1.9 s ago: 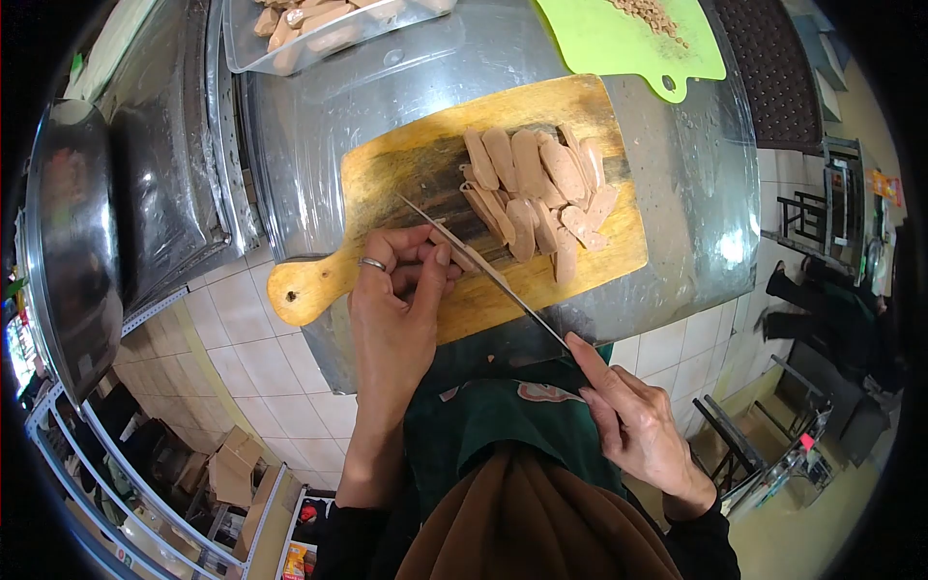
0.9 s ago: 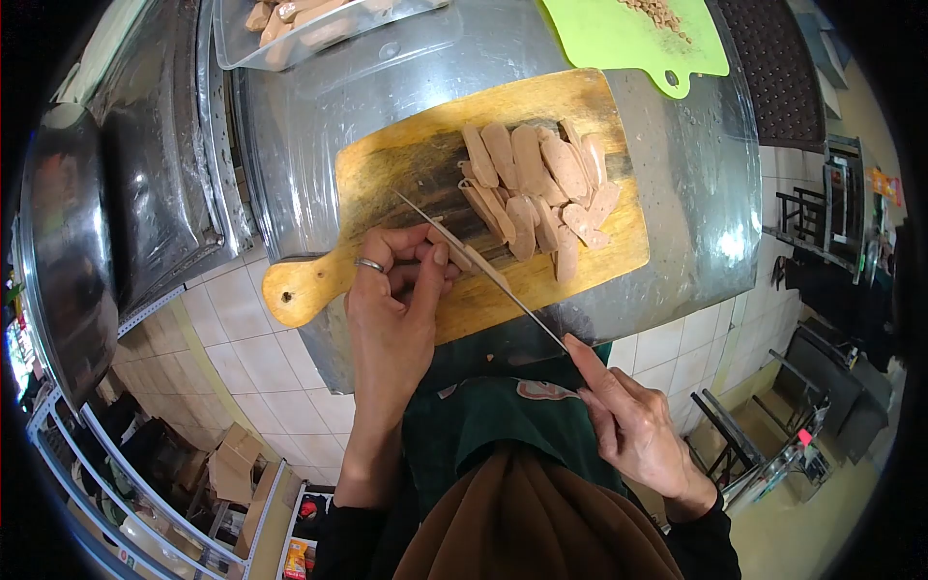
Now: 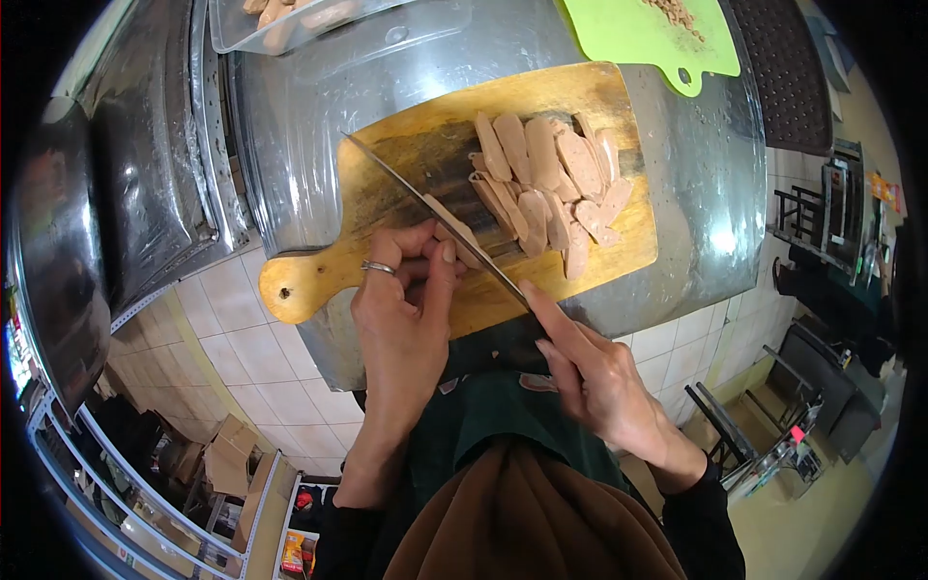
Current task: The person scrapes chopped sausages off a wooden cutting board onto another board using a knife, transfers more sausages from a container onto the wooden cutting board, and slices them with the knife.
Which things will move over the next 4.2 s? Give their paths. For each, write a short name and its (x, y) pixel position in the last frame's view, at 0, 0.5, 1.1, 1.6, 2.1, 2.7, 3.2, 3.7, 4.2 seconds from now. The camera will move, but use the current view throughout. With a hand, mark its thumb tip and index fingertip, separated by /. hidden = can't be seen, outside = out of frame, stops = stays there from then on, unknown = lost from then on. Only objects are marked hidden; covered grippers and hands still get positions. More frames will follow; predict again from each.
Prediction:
kitchen knife with black handle: (467, 244) (476, 252) (569, 288) (626, 249) (624, 255) (573, 293) (544, 292) (533, 287) (545, 313)
short pale sausage: (455, 242) (461, 250) (482, 250) (498, 228) (498, 228) (498, 228) hidden hidden hidden
short pale sausage: hidden hidden hidden hidden hidden outside (448, 243) (470, 248) (475, 246)
left hand: (448, 249)/(436, 235) (449, 248)/(436, 234) (454, 233)/(441, 216) (420, 142)/(414, 124) outside outside (460, 259)/(427, 227) (474, 252)/(448, 226) (467, 252)/(451, 227)
right hand: (547, 355)/(534, 284) (548, 354)/(538, 290) (607, 364)/(609, 308) (648, 351)/(652, 282) (636, 353)/(647, 286) (603, 387)/(615, 324) (587, 379)/(593, 322) (574, 372)/(577, 313) (602, 402)/(602, 349)

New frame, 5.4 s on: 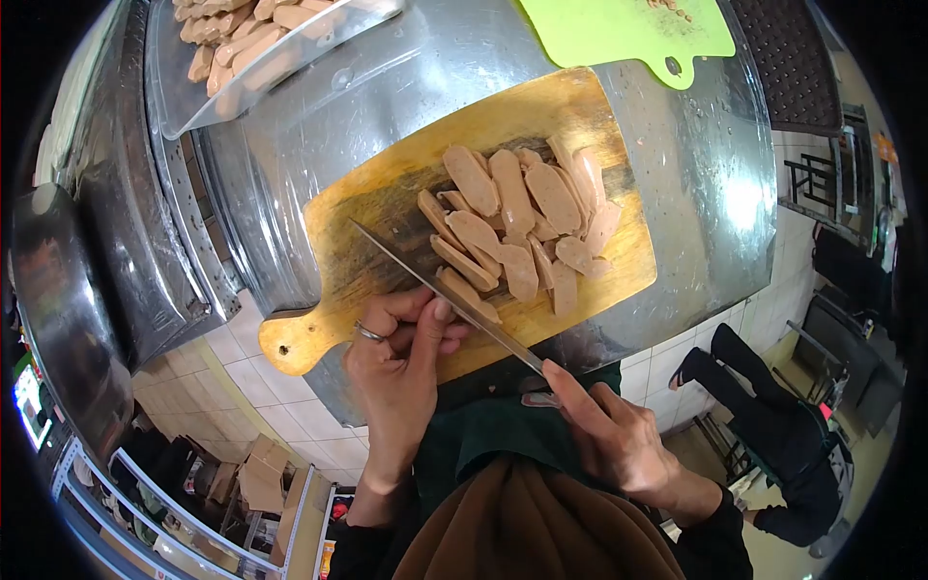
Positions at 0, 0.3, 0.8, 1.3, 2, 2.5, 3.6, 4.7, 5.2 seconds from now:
kitchen knife with black handle: (486, 325) (478, 319) (463, 294) (489, 305) (506, 327) (520, 355) (451, 286) (538, 297) (605, 253)
short pale sausage: (461, 304) (453, 302) (458, 301) (458, 299) (475, 315) (471, 316) (472, 314) (438, 258) (436, 285)
left hand: (438, 307)/(422, 291) (445, 307)/(423, 289) (448, 304)/(427, 288) (446, 302)/(429, 288) (449, 307)/(437, 291) (447, 309)/(437, 289) (449, 307)/(439, 299) (442, 259)/(431, 247) (279, 41)/(271, 29)
right hand: (576, 428)/(548, 366) (571, 418)/(546, 361) (552, 402)/(525, 338) (566, 392)/(550, 340) (580, 396)/(555, 360) (587, 431)/(581, 389) (540, 384)/(520, 330) (588, 369)/(564, 286) (642, 345)/(632, 262)

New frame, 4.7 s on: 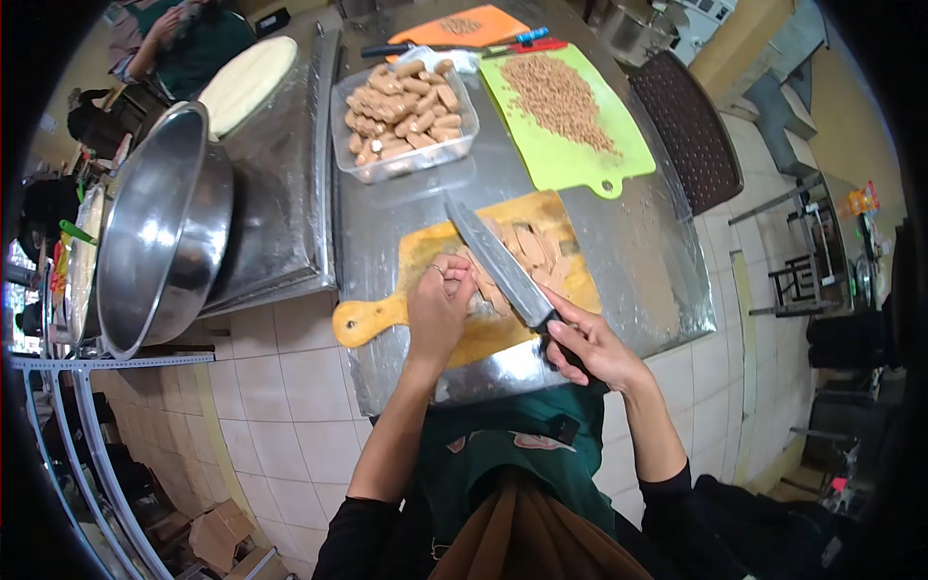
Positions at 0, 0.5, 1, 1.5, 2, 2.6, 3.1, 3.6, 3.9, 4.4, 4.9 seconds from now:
kitchen knife with black handle: (519, 286) (555, 270) (554, 285) (512, 326) (510, 332) (509, 324) (509, 333) (508, 346) (496, 342) (479, 328) (476, 308)
short pale sausage: hidden hidden (440, 73) (444, 271) (462, 307) stops
left hand: (472, 272)/(466, 268) (428, 150)/(421, 143) (449, 105)/(440, 70) (461, 293)/(441, 242) (458, 325)/(438, 287) (469, 312)/(449, 295) stops
right hand: (549, 328)/(534, 288) (584, 322)/(575, 282) (584, 355)/(578, 305) (550, 379)/(541, 330) (549, 394)/(541, 345) (549, 388)/(541, 341) (558, 399)/(544, 348) (572, 421)/(546, 361) (562, 416)/(531, 352) (545, 398)/(518, 339) (536, 378)/(520, 325)

